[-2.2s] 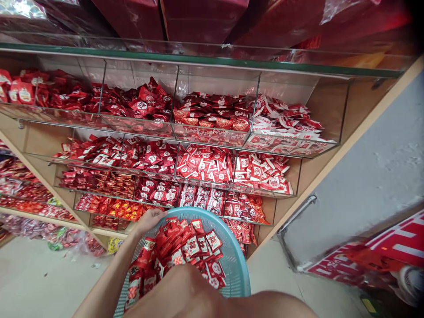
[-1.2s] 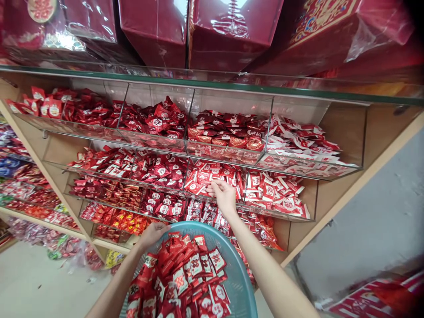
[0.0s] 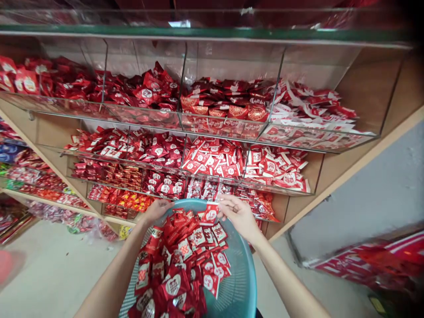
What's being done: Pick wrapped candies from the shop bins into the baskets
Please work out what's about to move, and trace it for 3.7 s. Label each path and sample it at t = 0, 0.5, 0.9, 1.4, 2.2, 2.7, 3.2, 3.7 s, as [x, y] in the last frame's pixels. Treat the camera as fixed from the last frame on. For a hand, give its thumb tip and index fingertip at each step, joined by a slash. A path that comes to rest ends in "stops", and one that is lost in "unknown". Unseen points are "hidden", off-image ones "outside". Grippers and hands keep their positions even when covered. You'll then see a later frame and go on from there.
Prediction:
teal plastic basket: [189, 267] [192, 271] [192, 262] [191, 259] [189, 267] [192, 264] [193, 256] [192, 251]
red and white candy packet: [210, 215] [223, 268] hidden hidden hidden hidden hidden hidden
red and white candy packet: hidden hidden hidden [193, 165] [217, 235] [218, 284] hidden hidden
right hand: [221, 206]/[217, 198] [223, 257]/[217, 265] [204, 191]/[202, 197] [195, 163]/[202, 171] [206, 226]/[208, 227] [206, 282]/[205, 283] [199, 227]/[200, 231] [207, 158]/[210, 157]

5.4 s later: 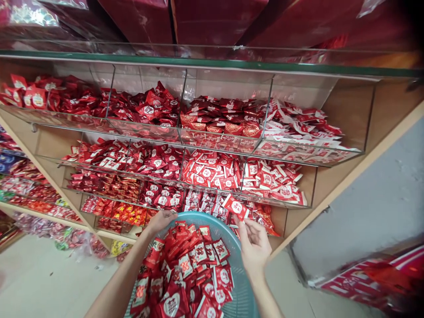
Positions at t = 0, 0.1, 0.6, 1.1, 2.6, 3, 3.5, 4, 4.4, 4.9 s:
teal plastic basket: [190, 276] [192, 277] [193, 283] [190, 296] hidden [192, 281] [191, 282] [191, 284] [189, 296] [189, 298]
red and white candy packet: [236, 208] [237, 212] [226, 236] [224, 293] [208, 300] [208, 300] [208, 300] [208, 300] [208, 300] hidden
red and white candy packet: hidden hidden hidden hidden hidden hidden hidden [223, 205] [236, 241] [214, 287]
right hand: [241, 225]/[244, 220] [243, 230]/[246, 226] [237, 238]/[238, 230] [219, 273]/[213, 280] [231, 191]/[228, 193] [230, 181]/[227, 181] [231, 180]/[230, 180] [228, 209]/[223, 199] [231, 250]/[227, 242] [213, 278]/[215, 282]

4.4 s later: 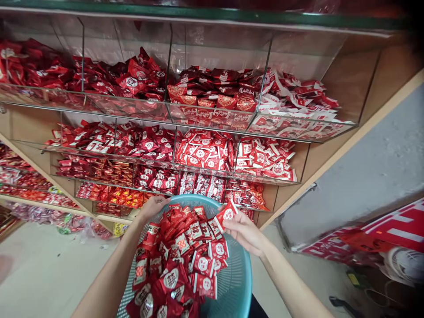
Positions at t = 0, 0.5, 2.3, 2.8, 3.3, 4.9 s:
teal plastic basket: [185, 263] [186, 265] [187, 249] hidden hidden [188, 251]
red and white candy packet: [227, 215] [207, 254] hidden hidden hidden hidden
right hand: [223, 223]/[219, 217] [206, 247]/[208, 251] [202, 161]/[202, 158] [202, 158]/[206, 153] [205, 157]/[205, 154] [207, 176]/[205, 179]

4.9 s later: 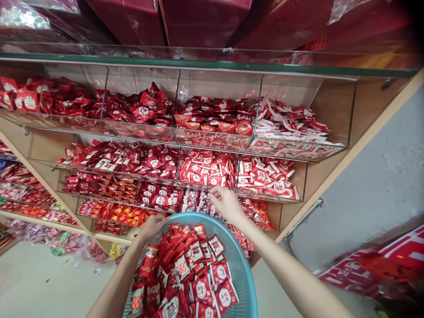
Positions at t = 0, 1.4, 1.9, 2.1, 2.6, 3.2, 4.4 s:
red and white candy packet: hidden [207, 256] [198, 295] hidden hidden hidden hidden
red and white candy packet: hidden hidden hidden hidden hidden [213, 179] [214, 234]
right hand: [210, 194]/[209, 197] [207, 243]/[209, 246] [208, 300]/[208, 306] [202, 314]/[201, 312] [214, 182]/[210, 179] [212, 184]/[212, 178] [220, 239]/[221, 222]

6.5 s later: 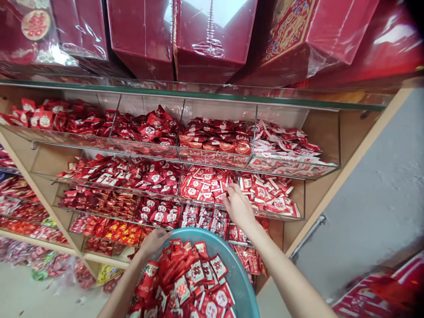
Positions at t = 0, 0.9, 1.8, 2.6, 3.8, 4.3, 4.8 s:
teal plastic basket: hidden [190, 291] [187, 316] [188, 305] hidden hidden [192, 296]
red and white candy packet: hidden [228, 187] [216, 286] hidden hidden hidden hidden
red and white candy packet: hidden hidden hidden hidden [226, 181] [220, 188] [209, 249]
right hand: [226, 197]/[224, 193] [231, 192]/[230, 181] [217, 291]/[208, 265] [216, 251]/[218, 254] [230, 181]/[230, 182] [230, 191]/[230, 194] [219, 257]/[218, 259]

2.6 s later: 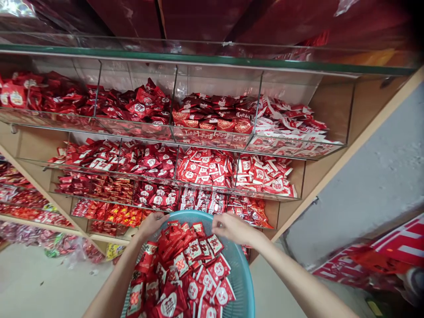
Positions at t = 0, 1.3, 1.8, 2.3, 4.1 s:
red and white candy packet: hidden [223, 163] [218, 171] [206, 229] hidden
right hand: [213, 231]/[215, 233] [228, 164]/[228, 165] [227, 173]/[227, 176] [216, 235]/[215, 237] [195, 183]/[197, 186]

